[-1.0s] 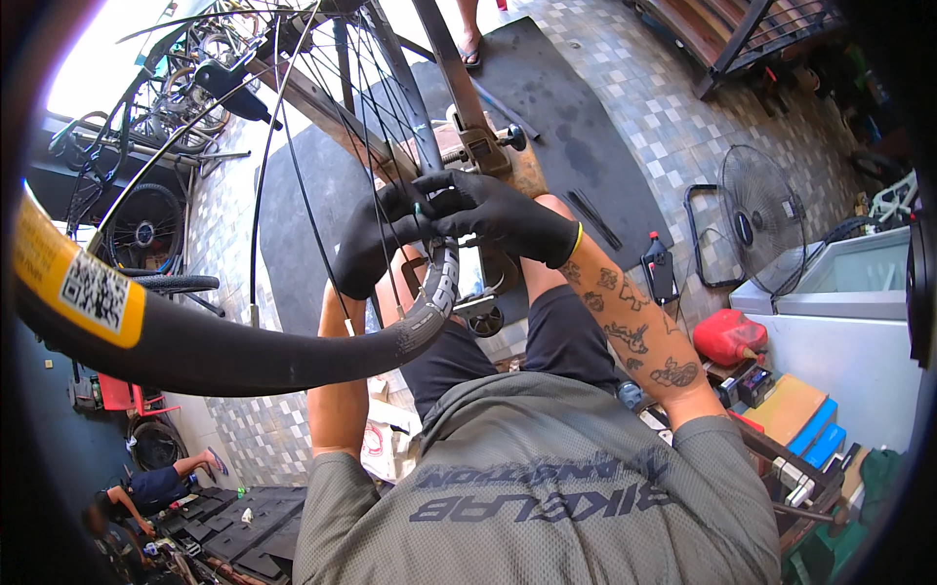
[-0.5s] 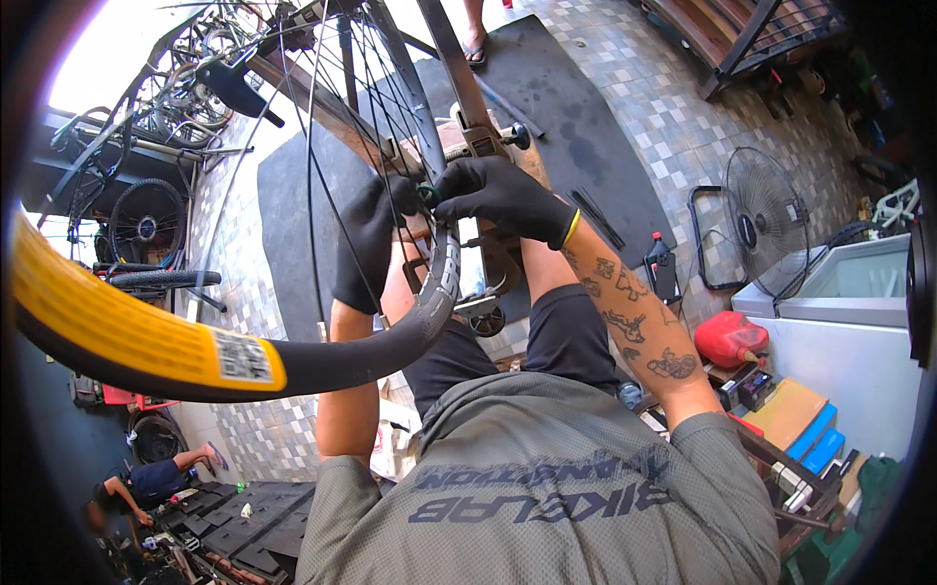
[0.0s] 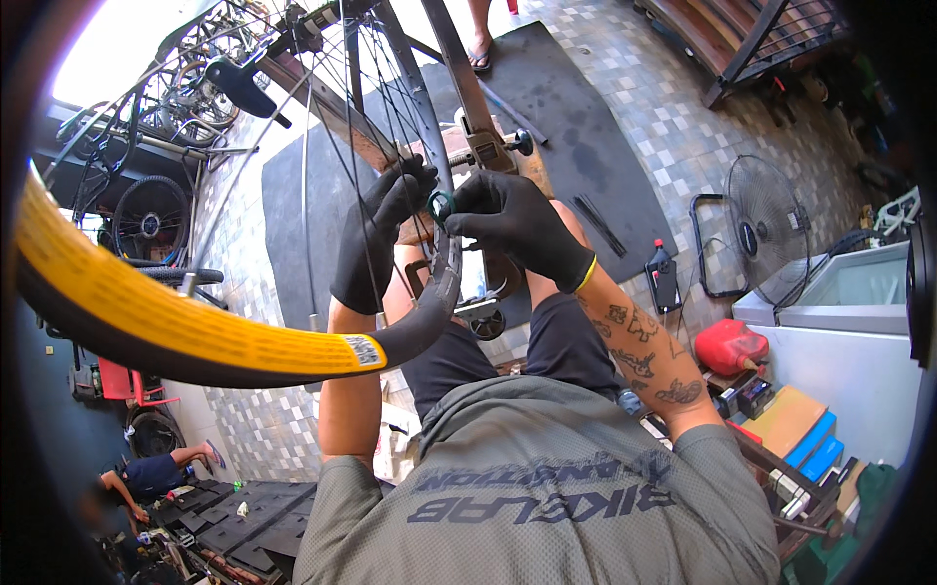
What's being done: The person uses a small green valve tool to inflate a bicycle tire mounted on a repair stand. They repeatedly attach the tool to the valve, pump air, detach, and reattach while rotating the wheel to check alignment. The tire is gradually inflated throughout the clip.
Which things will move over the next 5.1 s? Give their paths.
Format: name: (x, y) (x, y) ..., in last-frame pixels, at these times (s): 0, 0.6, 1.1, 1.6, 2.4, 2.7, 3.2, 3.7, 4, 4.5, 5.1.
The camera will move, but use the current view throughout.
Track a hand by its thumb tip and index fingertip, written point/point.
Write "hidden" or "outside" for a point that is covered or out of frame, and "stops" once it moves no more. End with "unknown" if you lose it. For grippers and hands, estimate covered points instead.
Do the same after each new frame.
black spoked bicycle wheel with yellow label: (256, 178) (252, 183) (305, 130) (506, 56) (438, 138) (263, 177) (267, 174) (262, 187) (259, 189) (261, 187) (262, 181)
small green ring-shaped tool: (439, 206) (426, 219) hidden hidden hidden (434, 226) (450, 191) (459, 168) (431, 193) (432, 190) (438, 155)
left hand: (404, 181)/(421, 163) (400, 180)/(404, 175) (430, 227)/(440, 212) (442, 202)/(440, 198) (447, 211)/(434, 215) (428, 198)/(418, 195) (427, 163)/(419, 135) (427, 155)/(415, 128) (426, 163)/(418, 137) stops
right hand: (452, 223)/(451, 211) (433, 221)/(425, 197) (448, 226)/(440, 212) (452, 225)/(441, 210) (461, 238)/(439, 211) (443, 229)/(432, 215) (459, 211)/(462, 197) (462, 186)/(464, 177) (443, 207)/(441, 195) (431, 208)/(429, 190) (441, 161)/(438, 161)

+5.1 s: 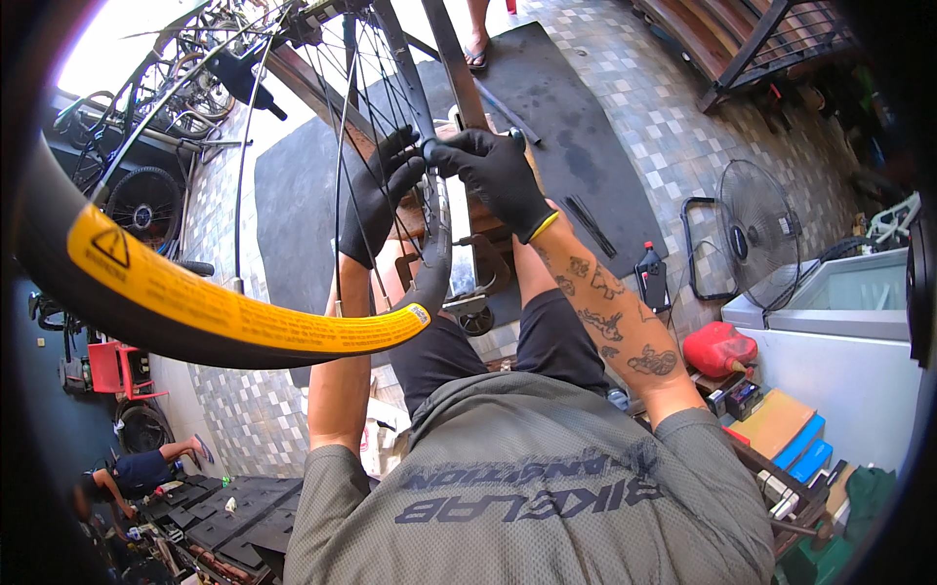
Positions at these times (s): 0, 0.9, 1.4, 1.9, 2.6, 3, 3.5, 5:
black spoked bicycle wheel with yellow label: (256, 173) (258, 168) (250, 174) (254, 157) (259, 159) (259, 165) (252, 157) (296, 44)
small green ring-shaped tool: (432, 151) (417, 212) (417, 210) (415, 206) (416, 206) (420, 211) (425, 204) (417, 205)
left hand: (419, 159)/(412, 132) (420, 140)/(405, 110) (397, 204)/(403, 195) (419, 214)/(423, 200) (420, 213)/(423, 204) (415, 185)/(411, 190) (404, 172)/(410, 154) (415, 212)/(432, 196)
right hand: (435, 157)/(432, 157) (425, 221)/(417, 202) (424, 216)/(413, 193) (429, 217)/(418, 193) (429, 222)/(412, 200) (436, 215)/(426, 197) (436, 222)/(438, 212) (427, 214)/(418, 188)

